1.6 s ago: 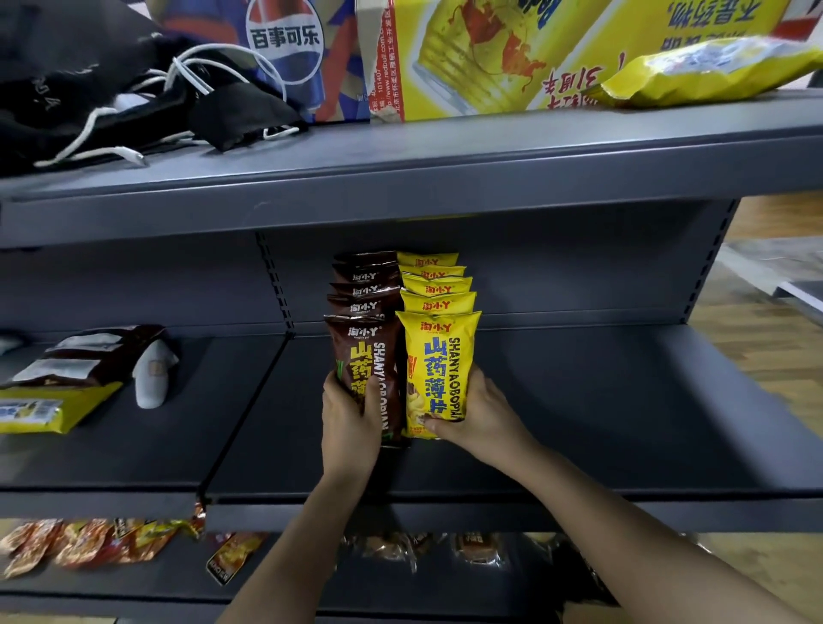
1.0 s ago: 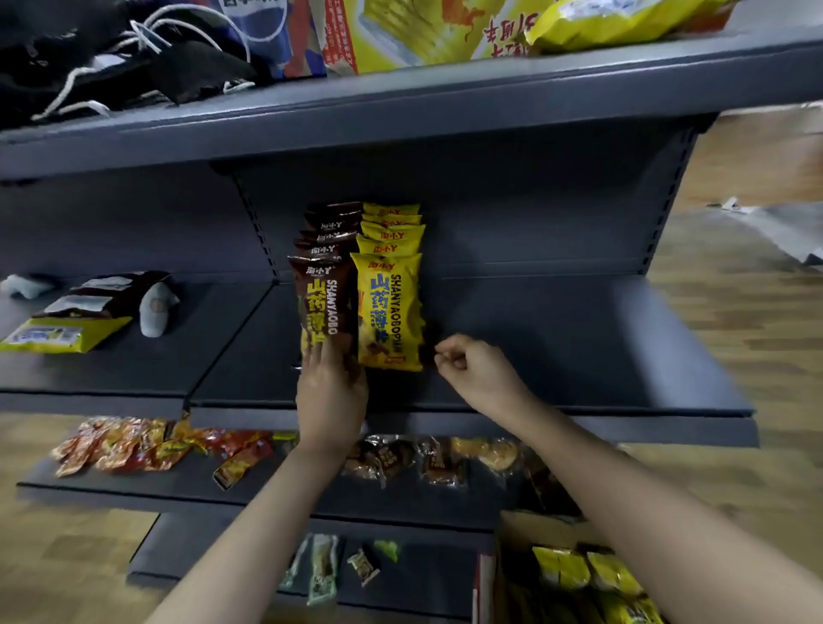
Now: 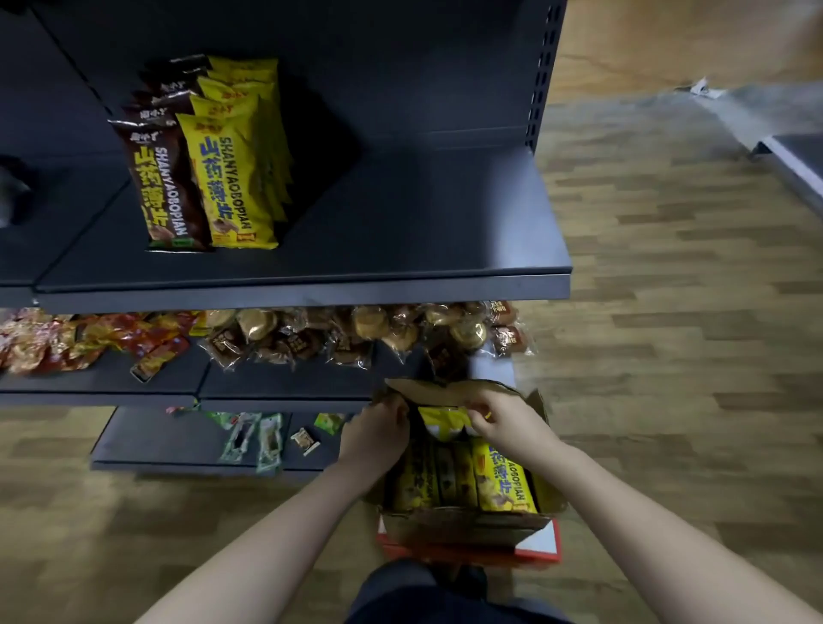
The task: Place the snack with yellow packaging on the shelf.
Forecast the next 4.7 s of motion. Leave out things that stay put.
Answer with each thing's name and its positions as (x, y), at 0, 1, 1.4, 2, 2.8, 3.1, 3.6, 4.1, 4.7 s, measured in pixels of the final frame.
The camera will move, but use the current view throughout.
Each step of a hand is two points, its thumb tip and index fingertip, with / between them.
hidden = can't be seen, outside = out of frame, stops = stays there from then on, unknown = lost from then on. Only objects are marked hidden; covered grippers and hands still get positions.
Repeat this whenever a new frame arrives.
yellow yam chip bag: (414, 479) (414, 479) (426, 483) (435, 484) (433, 470) (419, 451) (383, 416) (353, 394) (338, 307)
yellow yam chip bag: (503, 479) (497, 471) (497, 478) (495, 487) (503, 487) (489, 468) (464, 429) (437, 408) (414, 313)
left hand: (401, 404)/(404, 405) (421, 469)/(420, 464) (420, 458)/(418, 429) (449, 482)/(424, 436) (437, 464)/(433, 437) (427, 449)/(431, 417) (387, 423)/(396, 376) (369, 413)/(357, 368) (360, 323)/(336, 273)
right hand: (469, 409)/(467, 411) (493, 480)/(496, 469) (472, 480)/(487, 445) (479, 474)/(491, 445) (470, 453)/(480, 444) (455, 440)/(460, 427) (441, 410)/(449, 382) (416, 402)/(426, 361) (390, 297)/(402, 253)

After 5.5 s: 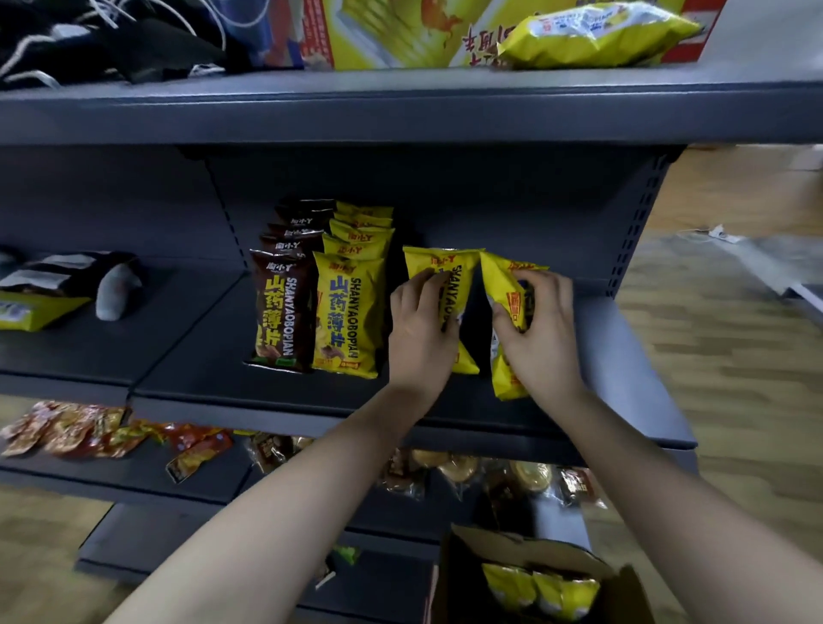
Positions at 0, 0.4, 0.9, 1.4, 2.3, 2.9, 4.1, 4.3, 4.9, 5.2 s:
yellow yam chip bag: (445, 306) (434, 276) (427, 246) (430, 252) (419, 234) (427, 216) stops
yellow yam chip bag: (512, 322) (480, 290) (484, 273) (470, 270) (435, 254) (426, 269) (421, 261) (420, 258) (427, 273) (427, 273)
left hand: (452, 309)/(443, 270) (439, 274)/(435, 242) (425, 257)/(426, 223) (449, 261)/(426, 223) (406, 263)/(415, 250) (413, 256)/(418, 264) (421, 260)/(400, 267) (427, 279)/(404, 254) (450, 350)/(460, 330) (469, 399)/(481, 378)
right hand: (496, 305)/(514, 272) (470, 272)/(489, 248) (479, 264)/(494, 239) (463, 257)/(476, 236) (412, 252)/(436, 224) (411, 311)/(458, 259) (419, 292)/(439, 271) (436, 305)/(447, 288) (481, 347)/(484, 335) (523, 392)/(517, 379)

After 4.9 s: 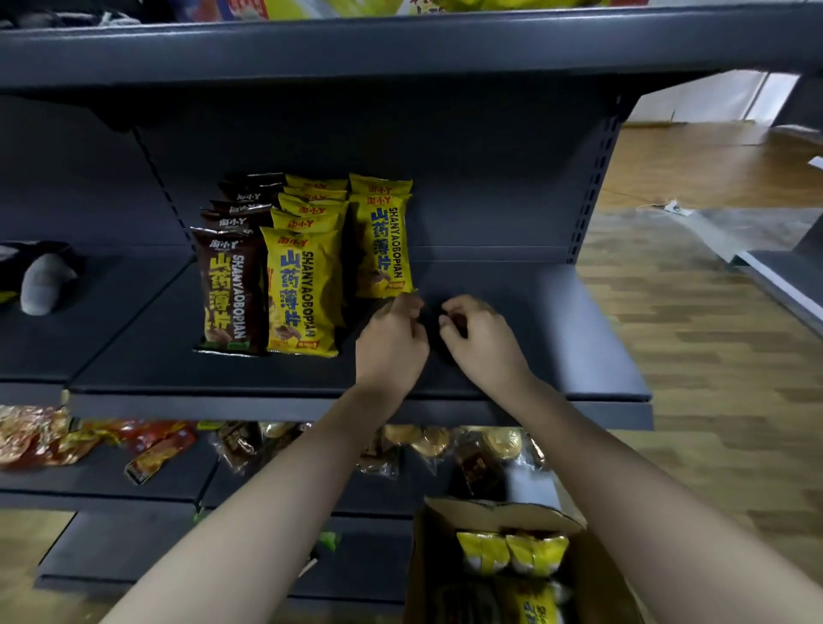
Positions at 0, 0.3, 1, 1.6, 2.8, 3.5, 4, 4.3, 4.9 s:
yellow yam chip bag: (530, 603) (530, 603) (530, 603) outside outside outside outside outside outside
yellow yam chip bag: (538, 553) (538, 553) (538, 553) (538, 553) (538, 553) (533, 570) (543, 619) (545, 615) outside
left hand: (410, 321)/(419, 301) (430, 369)/(442, 348) (481, 524)/(485, 510) (475, 608)/(476, 616) (485, 612)/(462, 619) (483, 617)/outside (470, 620)/(454, 607) outside/(469, 576) outside/(494, 581)
right hand: (442, 317)/(445, 305) (484, 358)/(478, 346) (554, 534)/(546, 529) (534, 617)/(533, 620) (527, 555)/(536, 584) (528, 559)/(548, 566) outside/(571, 622) outside/(567, 588) (519, 614)/(531, 579)

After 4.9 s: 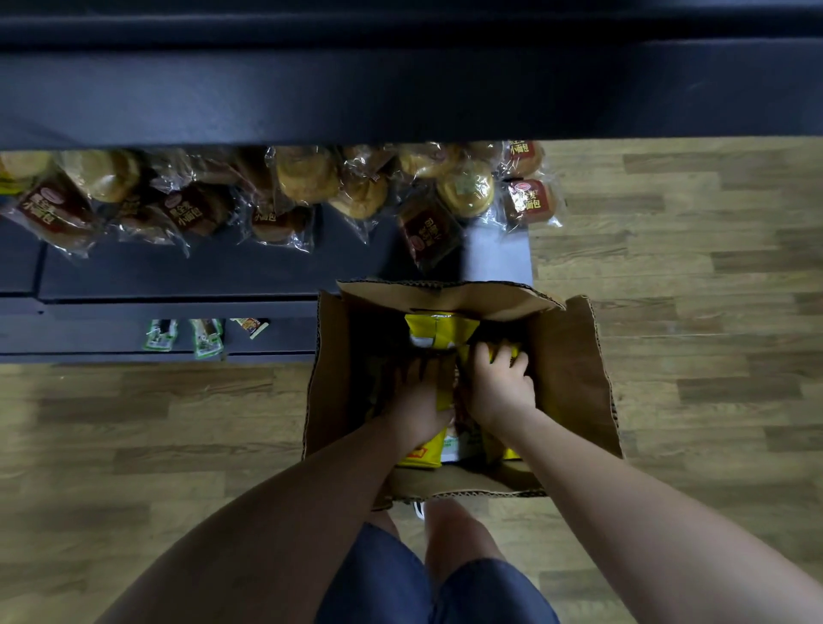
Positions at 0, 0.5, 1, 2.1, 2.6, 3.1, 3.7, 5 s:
yellow yam chip bag: (422, 414) (414, 412) (411, 409) (212, 493) hidden hidden hidden hidden
yellow yam chip bag: (496, 399) (500, 406) (486, 405) (452, 500) hidden hidden hidden hidden
left hand: (451, 407)/(439, 354) (441, 402)/(434, 353) (427, 385)/(419, 337) (302, 409)/(248, 306) unknown
right hand: (463, 384)/(482, 350) (478, 376)/(481, 340) (467, 371)/(469, 327) (395, 417)/(405, 316) unknown

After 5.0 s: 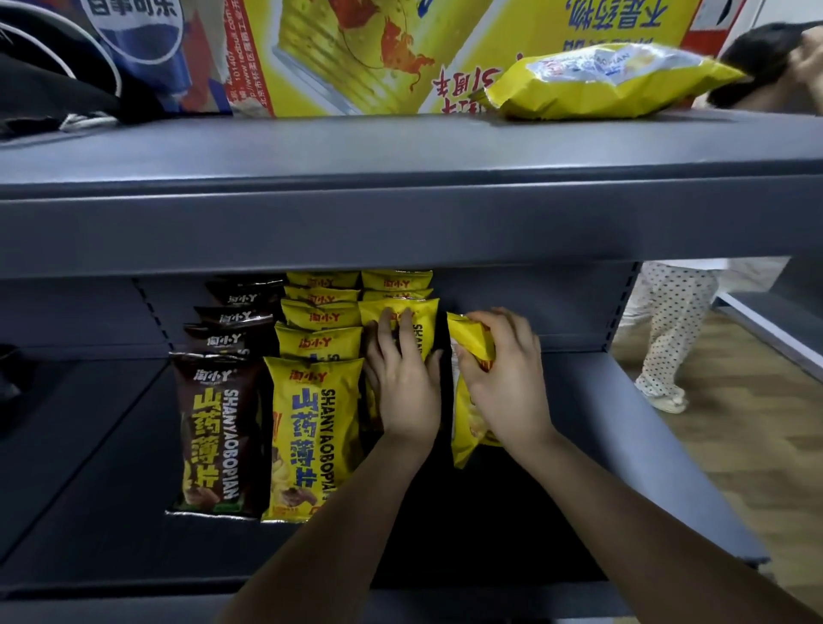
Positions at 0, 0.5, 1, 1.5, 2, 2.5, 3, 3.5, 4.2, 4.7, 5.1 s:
yellow yam chip bag: (400, 354) (398, 330) (400, 308) stops
yellow yam chip bag: (472, 386) (427, 386) (409, 376) (414, 375) (412, 382) (402, 371) (407, 375) (409, 380) stops
left hand: (435, 347)/(408, 314) (395, 359)/(387, 339) (396, 368)/(393, 349) (405, 358)/(383, 333) (388, 352)/(368, 329) (431, 361)/(357, 335) (418, 392)/(382, 341) (362, 454)/(375, 396) (311, 496)/(298, 423) (318, 481)/(301, 407) (312, 486)/(312, 432)
right hand: (459, 346)/(468, 313) (410, 356)/(421, 323) (403, 335)/(437, 322) (426, 326)/(423, 318) (390, 411)/(403, 364) (387, 413)/(408, 352) (402, 394)/(413, 358) (408, 433)/(442, 372) (321, 506)/(334, 411) (328, 479)/(343, 396) (356, 477)/(361, 442)

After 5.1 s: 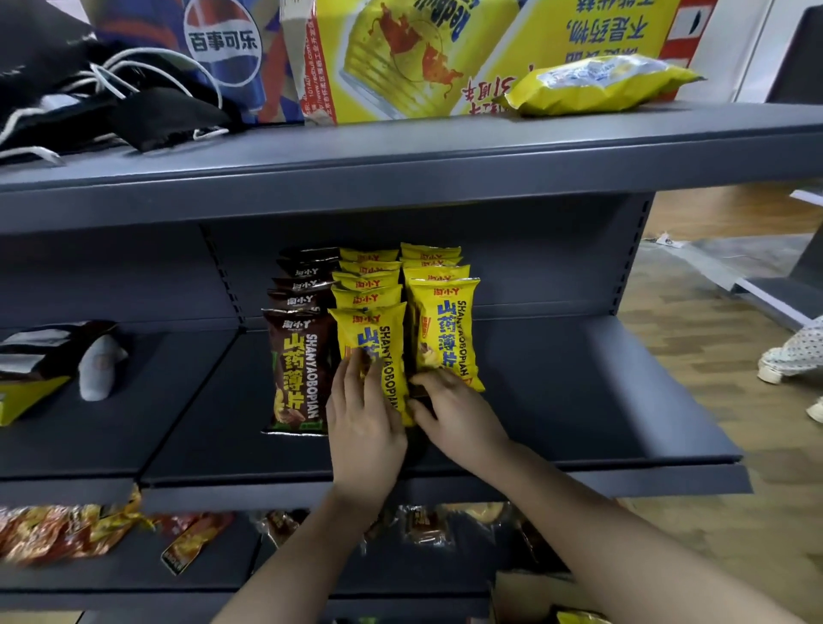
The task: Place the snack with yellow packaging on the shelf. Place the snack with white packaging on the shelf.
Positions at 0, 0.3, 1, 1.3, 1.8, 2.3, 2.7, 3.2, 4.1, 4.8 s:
left hand: (379, 400)/(375, 363) (448, 428)/(455, 404) (583, 617)/(583, 581) outside outside outside outside outside outside outside
right hand: (410, 398)/(411, 376) (462, 405)/(459, 388) (655, 580)/(635, 563) outside outside outside outside outside outside outside

